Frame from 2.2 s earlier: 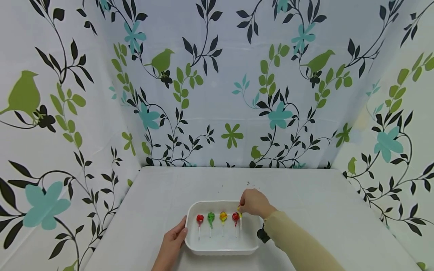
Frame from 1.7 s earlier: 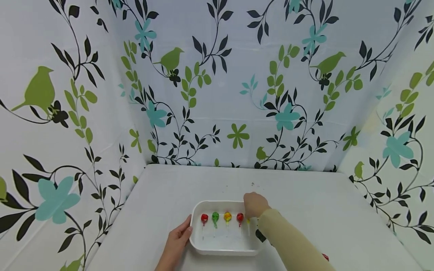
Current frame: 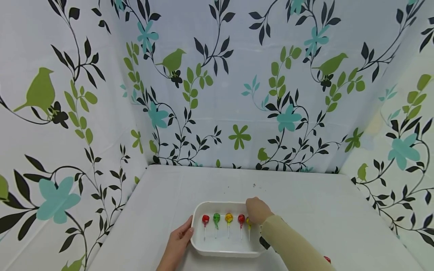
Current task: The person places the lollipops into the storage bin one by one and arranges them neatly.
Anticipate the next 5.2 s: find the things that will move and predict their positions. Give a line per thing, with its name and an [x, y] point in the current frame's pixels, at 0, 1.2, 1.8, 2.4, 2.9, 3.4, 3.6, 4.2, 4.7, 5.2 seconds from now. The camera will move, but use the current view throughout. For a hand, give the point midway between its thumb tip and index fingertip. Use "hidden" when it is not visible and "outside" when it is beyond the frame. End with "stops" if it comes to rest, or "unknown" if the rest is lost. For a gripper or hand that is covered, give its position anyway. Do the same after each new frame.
red lollipop: [328, 260] [328, 260] [328, 260] [327, 262] [329, 257] [313, 231] [287, 222] [234, 214] [216, 218] [210, 227]
right hand: [245, 215] [309, 217] [323, 250] [320, 257] [323, 252] [308, 227] [281, 217] [228, 210] [211, 215] [205, 225]

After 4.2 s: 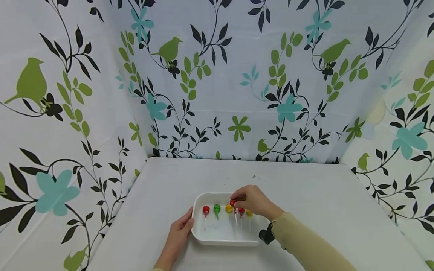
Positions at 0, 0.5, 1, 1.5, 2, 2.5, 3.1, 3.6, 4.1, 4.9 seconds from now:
red lollipop: [234, 205] [216, 210] [211, 218] stops
right hand: [228, 202] [211, 207] [205, 216] [205, 218] [205, 220] [205, 219] [211, 209] [256, 193] [313, 209] [312, 240]

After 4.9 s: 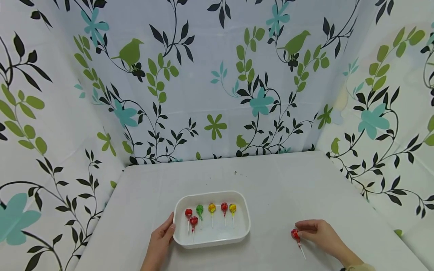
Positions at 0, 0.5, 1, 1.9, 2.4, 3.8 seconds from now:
red lollipop: [296, 237] [295, 237] [295, 235] [244, 199] [211, 206] [203, 225]
right hand: [292, 229] [290, 233] [289, 231] [240, 196] [206, 205] [199, 221]

